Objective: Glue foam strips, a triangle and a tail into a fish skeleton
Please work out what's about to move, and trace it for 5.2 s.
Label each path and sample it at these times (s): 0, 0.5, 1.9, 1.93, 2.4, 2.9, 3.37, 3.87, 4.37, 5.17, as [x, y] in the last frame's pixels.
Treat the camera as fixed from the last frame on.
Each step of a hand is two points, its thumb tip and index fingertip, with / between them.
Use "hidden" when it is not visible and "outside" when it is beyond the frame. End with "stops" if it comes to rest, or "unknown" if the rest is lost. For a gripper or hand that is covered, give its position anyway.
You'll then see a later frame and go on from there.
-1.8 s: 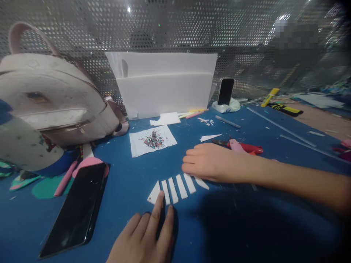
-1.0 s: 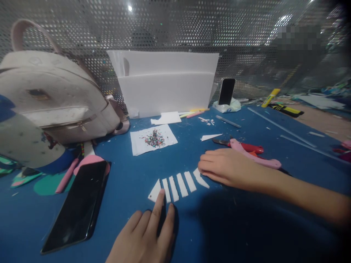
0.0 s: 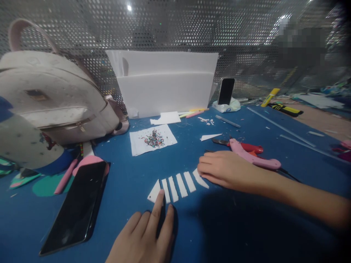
pink hot glue gun: [242, 153] [242, 153] [242, 153] [242, 153] [242, 153] [242, 153] [243, 155] [248, 152] [239, 167] [193, 171]
right hand: [202, 175]/[206, 178] [203, 175]/[207, 178] [204, 175]/[207, 179] [204, 175]/[207, 179] [212, 173]/[211, 174] unknown

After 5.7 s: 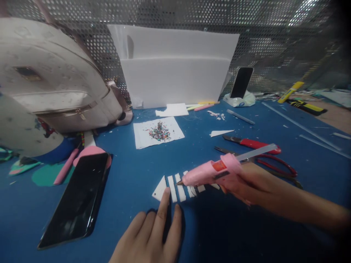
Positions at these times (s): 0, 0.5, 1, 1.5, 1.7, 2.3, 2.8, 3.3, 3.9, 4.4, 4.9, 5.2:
pink hot glue gun: [215, 172] [204, 176] [203, 180] [202, 181] [200, 181] [201, 180] [202, 181] [204, 183] [205, 188] hidden hidden hidden
right hand: [222, 185]/[228, 196] [212, 188]/[219, 195] [211, 188]/[222, 197] [210, 189]/[222, 199] [210, 188]/[220, 198] [211, 189]/[225, 199] [211, 191]/[229, 201] [215, 192]/[225, 200] [216, 195]/[216, 196] [217, 195]/[222, 199] [213, 196]/[226, 201] [210, 193]/[220, 199]

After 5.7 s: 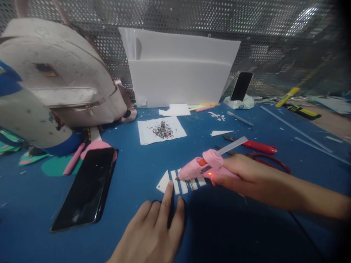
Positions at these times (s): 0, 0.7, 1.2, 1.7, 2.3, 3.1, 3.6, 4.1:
pink hot glue gun: [204, 167] [207, 170] [205, 167] [208, 171] [207, 168] [203, 168] [204, 167] [218, 162]
right hand: [208, 177]/[217, 187] [214, 183]/[224, 192] [209, 177]/[217, 187] [215, 185]/[222, 193] [211, 178]/[214, 187] [209, 180]/[210, 186] [209, 180]/[210, 186] [222, 177]/[237, 191]

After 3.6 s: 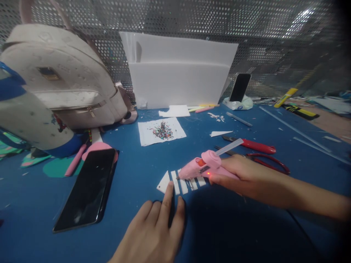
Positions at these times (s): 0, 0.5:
pink hot glue gun: [203, 167] [217, 162]
right hand: [209, 180]/[210, 186] [221, 177]/[236, 190]

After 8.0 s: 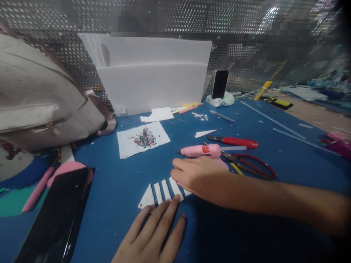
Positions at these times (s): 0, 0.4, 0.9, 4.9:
right hand: [189, 176]/[186, 183] [189, 176]/[186, 183] [188, 178]/[186, 183] [200, 185]/[201, 187]

